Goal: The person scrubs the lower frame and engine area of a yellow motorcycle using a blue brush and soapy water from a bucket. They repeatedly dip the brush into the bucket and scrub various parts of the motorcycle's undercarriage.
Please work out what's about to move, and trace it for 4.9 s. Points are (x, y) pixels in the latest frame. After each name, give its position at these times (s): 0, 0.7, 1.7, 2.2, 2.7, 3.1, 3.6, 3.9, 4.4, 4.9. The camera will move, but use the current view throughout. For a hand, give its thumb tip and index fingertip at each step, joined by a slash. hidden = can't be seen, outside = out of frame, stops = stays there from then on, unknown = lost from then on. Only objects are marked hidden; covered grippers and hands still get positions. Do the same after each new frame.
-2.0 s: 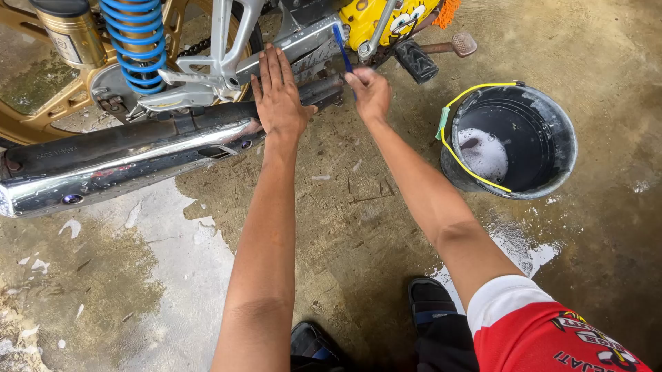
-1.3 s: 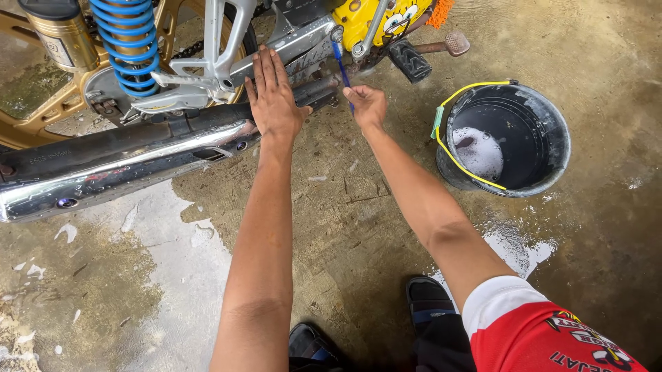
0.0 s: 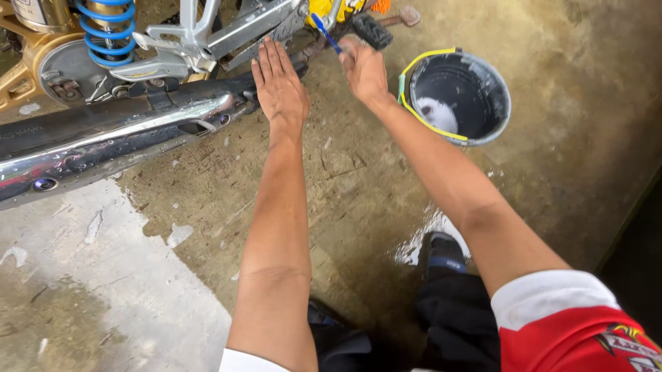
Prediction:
blue toothbrush: (328, 36) (362, 51) (438, 123) (453, 112) (448, 128) (437, 115) (435, 116) (431, 117) (423, 114) (410, 120)
left hand: (302, 90)/(273, 43) (305, 86)/(301, 44) (430, 116)/(428, 113) (452, 102)/(449, 84) (449, 99)/(445, 84) (445, 99)/(441, 84) (433, 107)/(420, 102) (422, 107)/(414, 103) (405, 113)/(406, 102) (401, 108)/(401, 101)
right hand: (346, 58)/(340, 46) (376, 65)/(370, 57) (444, 127)/(452, 120) (471, 111)/(467, 118) (449, 123)/(450, 123) (453, 107)/(451, 113) (451, 105)/(449, 112) (448, 109)/(446, 118) (436, 107)/(436, 113) (420, 111)/(421, 114)

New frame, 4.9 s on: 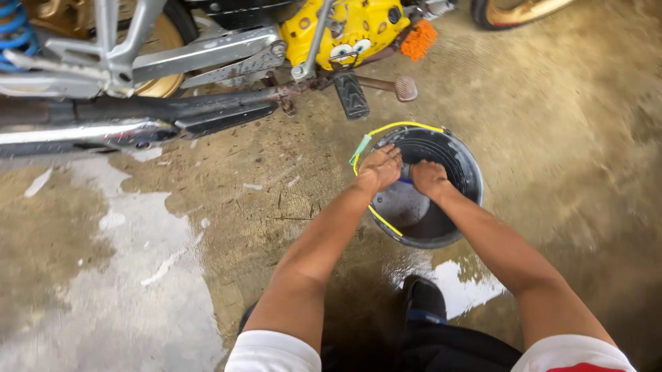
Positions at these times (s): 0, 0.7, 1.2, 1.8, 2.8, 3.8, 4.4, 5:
blue toothbrush: (407, 180) (415, 180) (415, 66) (367, 22) (366, 16) (352, 11) (348, 0) (356, 2)
left hand: (392, 169)/(396, 161) (405, 147)/(417, 130) (360, 56)/(372, 49) (330, 46)/outside (313, 64)/(308, 34) (322, 52)/(316, 40) (321, 43)/(314, 44) (314, 67)/(313, 43)
right hand: (419, 176)/(420, 178) (427, 187)/(429, 182) (426, 90)/(434, 98) (391, 38)/(382, 16) (398, 38)/(388, 29) (377, 34)/(366, 20) (371, 23)/(360, 8) (374, 18)/(369, 13)

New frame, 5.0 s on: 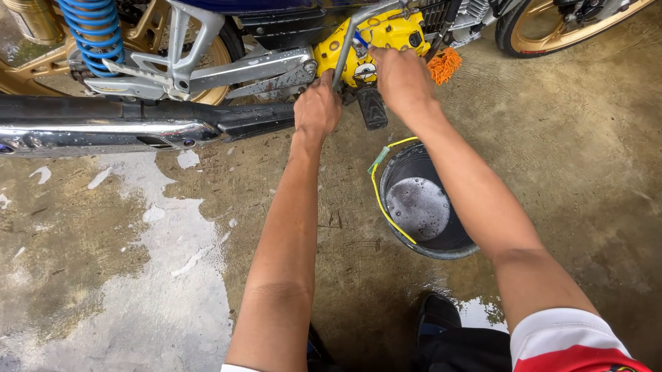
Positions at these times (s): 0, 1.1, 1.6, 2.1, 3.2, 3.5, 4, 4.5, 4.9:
blue toothbrush: (363, 42) (357, 42) (364, 46) (365, 50) (367, 53) (364, 50) (369, 52) (366, 52) (354, 56)
left hand: (328, 97)/(328, 77) (327, 104)/(325, 75) (325, 104)/(323, 78) (324, 105)/(323, 78) (323, 106)/(323, 77) (322, 110)/(323, 76) (324, 110)/(323, 75) (296, 109)/(300, 63) (284, 115)/(276, 66)
right hand: (378, 56)/(375, 52) (375, 59)/(367, 48) (386, 60)/(380, 56) (389, 77)/(381, 66) (390, 79)/(384, 66) (386, 72)/(383, 61) (392, 76)/(385, 65) (386, 77)/(380, 66) (375, 78)/(368, 67)

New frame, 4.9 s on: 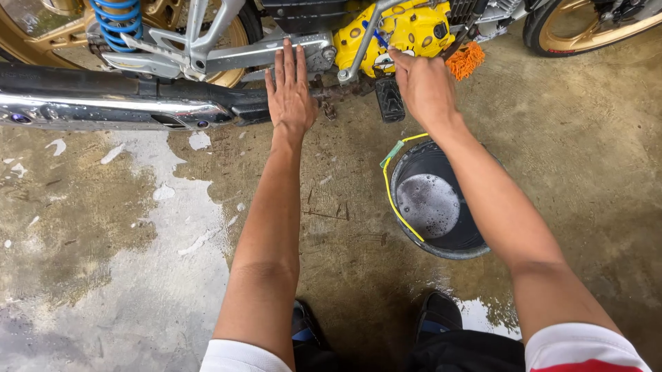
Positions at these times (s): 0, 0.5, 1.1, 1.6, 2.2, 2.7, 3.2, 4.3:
blue toothbrush: (381, 40) (380, 53) (381, 37) (386, 41) (380, 43) (383, 23) (387, 25) (379, 27)
right hand: (401, 65)/(394, 52) (407, 68)/(399, 62) (402, 59)/(393, 48) (404, 52)/(393, 43) (401, 59)/(391, 48) (404, 41)/(395, 31) (408, 42)/(401, 33) (401, 45)/(391, 34)

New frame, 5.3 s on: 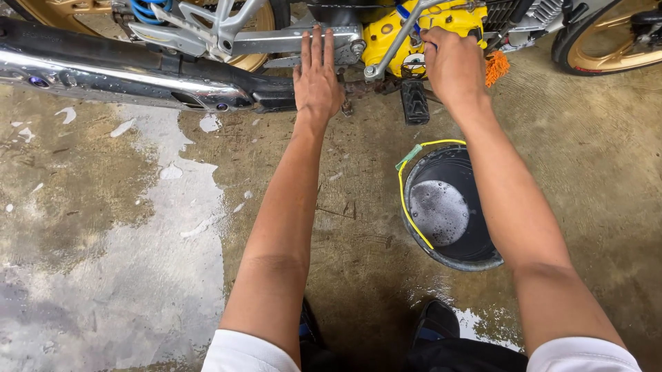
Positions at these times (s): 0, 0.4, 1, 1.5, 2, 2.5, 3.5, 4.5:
blue toothbrush: (415, 27) (412, 27) (428, 37) (431, 30) (425, 33) (426, 39) (434, 49) (474, 189)
black bucket with yellow handle: (457, 207) (457, 207) (457, 207) (457, 207) (457, 207) (457, 207) (457, 207) (475, 198)
left hand: (327, 81)/(326, 28) (323, 82)/(324, 29) (327, 85)/(324, 30) (319, 86)/(326, 31) (327, 84)/(326, 29) (326, 84)/(325, 28) (348, 84)/(346, 38) (427, 196)/(429, 187)
right hand: (434, 45)/(426, 32) (434, 47)/(426, 33) (448, 54)/(438, 43) (451, 50)/(441, 37) (440, 59)/(433, 43) (447, 57)/(439, 47) (444, 70)/(441, 47) (497, 209)/(493, 211)

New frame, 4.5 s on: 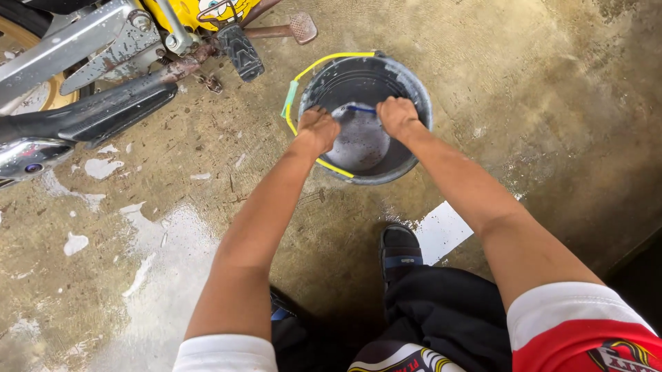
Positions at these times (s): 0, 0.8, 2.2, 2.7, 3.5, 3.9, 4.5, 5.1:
blue toothbrush: (364, 109) (388, 104) hidden outside outside outside outside outside
black bucket with yellow handle: (364, 119) (398, 90) (366, 94) stops
left hand: (323, 138)/(323, 128) (362, 104)/(364, 86) (139, 45)/(122, 2) (168, 34)/(151, 12) (171, 58)/(155, 15) (172, 69)/(154, 17) (164, 77)/(152, 18) (163, 79)/(151, 19)
right hand: (392, 117)/(391, 121) (414, 116)/(413, 120) outside/(207, 1) outside outside outside (210, 4)/outside (207, 9)/outside

